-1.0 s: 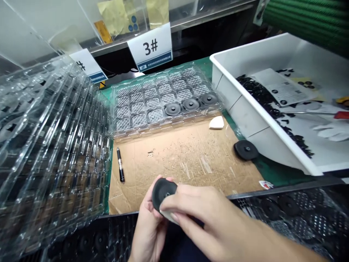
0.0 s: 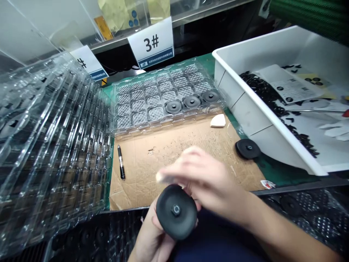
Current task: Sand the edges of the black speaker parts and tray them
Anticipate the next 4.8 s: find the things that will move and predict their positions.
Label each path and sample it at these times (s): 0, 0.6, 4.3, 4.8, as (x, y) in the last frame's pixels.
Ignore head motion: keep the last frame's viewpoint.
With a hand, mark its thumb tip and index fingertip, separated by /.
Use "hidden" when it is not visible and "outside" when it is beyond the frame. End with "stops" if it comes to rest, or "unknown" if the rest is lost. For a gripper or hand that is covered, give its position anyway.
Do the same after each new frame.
black rounded speaker part: (171, 200) (162, 196) hidden (162, 199)
white wedge sanding sponge: (165, 178) (187, 181) (168, 185) (192, 199)
right hand: (179, 183)/(163, 185) (189, 179)/(183, 173) (179, 198)/(163, 197) (191, 188)/(182, 186)

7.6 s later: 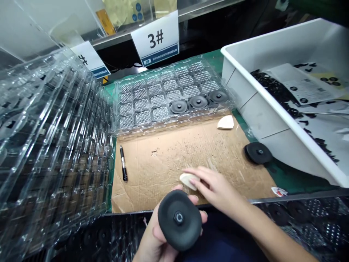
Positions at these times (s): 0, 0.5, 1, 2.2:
black rounded speaker part: (179, 220) (174, 215) (170, 211) (158, 239)
white wedge sanding sponge: (189, 180) (173, 217) (180, 165) hidden
right hand: (193, 177)/(183, 172) (203, 213)/(178, 209) (187, 168)/(172, 170) (182, 186)/(174, 172)

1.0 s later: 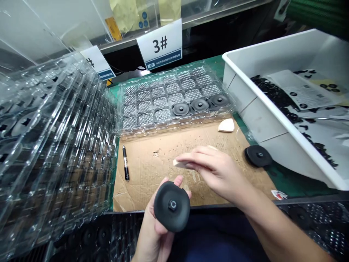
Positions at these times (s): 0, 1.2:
black rounded speaker part: (172, 207) (161, 230)
left hand: (165, 215)/(167, 180) (137, 250)/(159, 196)
right hand: (189, 167)/(174, 168) (183, 186)/(175, 172)

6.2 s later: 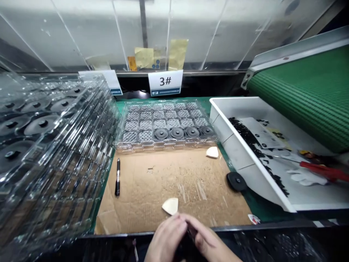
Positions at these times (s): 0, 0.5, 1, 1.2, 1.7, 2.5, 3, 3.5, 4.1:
black rounded speaker part: hidden (136, 227) (152, 223) (150, 225) (167, 217) (172, 221) (180, 234) (172, 228) (165, 221)
white wedge sanding sponge: (171, 206) (166, 200) (140, 235) (157, 239) (203, 235) (180, 239) (195, 226) (190, 218) (187, 213)
right hand: (191, 234)/(175, 213) (170, 206)/(163, 199) (159, 235)/(147, 230) (158, 237)/(146, 244) (198, 220)/(190, 222) (185, 230)/(173, 231) (197, 229)/(185, 231) (184, 220)/(171, 224) (190, 215)/(183, 207)

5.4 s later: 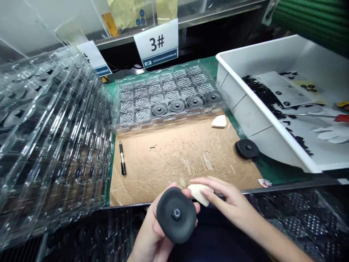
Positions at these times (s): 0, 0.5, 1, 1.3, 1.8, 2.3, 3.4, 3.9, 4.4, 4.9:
black rounded speaker part: (176, 215) (177, 211) (177, 208) (167, 202) (166, 199) (172, 210) (175, 204) (165, 192) stops
white wedge sanding sponge: (200, 194) (187, 189) (170, 184) (170, 194) (171, 216) (177, 194) (169, 206) (194, 172) (167, 193) (179, 206)
right hand: (205, 186)/(194, 182) (184, 210)/(173, 216) (183, 188)/(167, 189) (192, 185)/(182, 184) (170, 213)/(155, 215) (192, 196)/(172, 201) (201, 198)/(177, 200) (192, 173)/(183, 170) (184, 191)/(168, 179) (184, 199)/(170, 192)

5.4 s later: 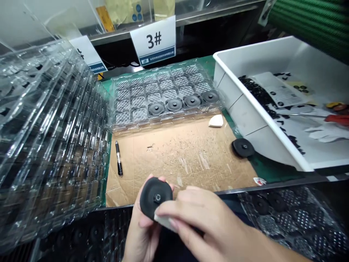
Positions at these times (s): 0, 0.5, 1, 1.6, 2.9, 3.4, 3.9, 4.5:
black rounded speaker part: (156, 199) (172, 206) (172, 211) (171, 218) (162, 193) (167, 201) (161, 201) (153, 201)
white wedge sanding sponge: (166, 221) (169, 186) (169, 169) (157, 199) (155, 211) (181, 190) (147, 221) (175, 161)
left hand: (155, 203)/(157, 178) (161, 206)/(168, 184) unknown
right hand: (165, 212)/(148, 211) (188, 199)/(170, 199) (179, 177)/(164, 175) (182, 198)/(165, 191) (170, 217)/(152, 208) (193, 196)/(175, 187) (159, 216)/(146, 225) (182, 176)/(169, 175)

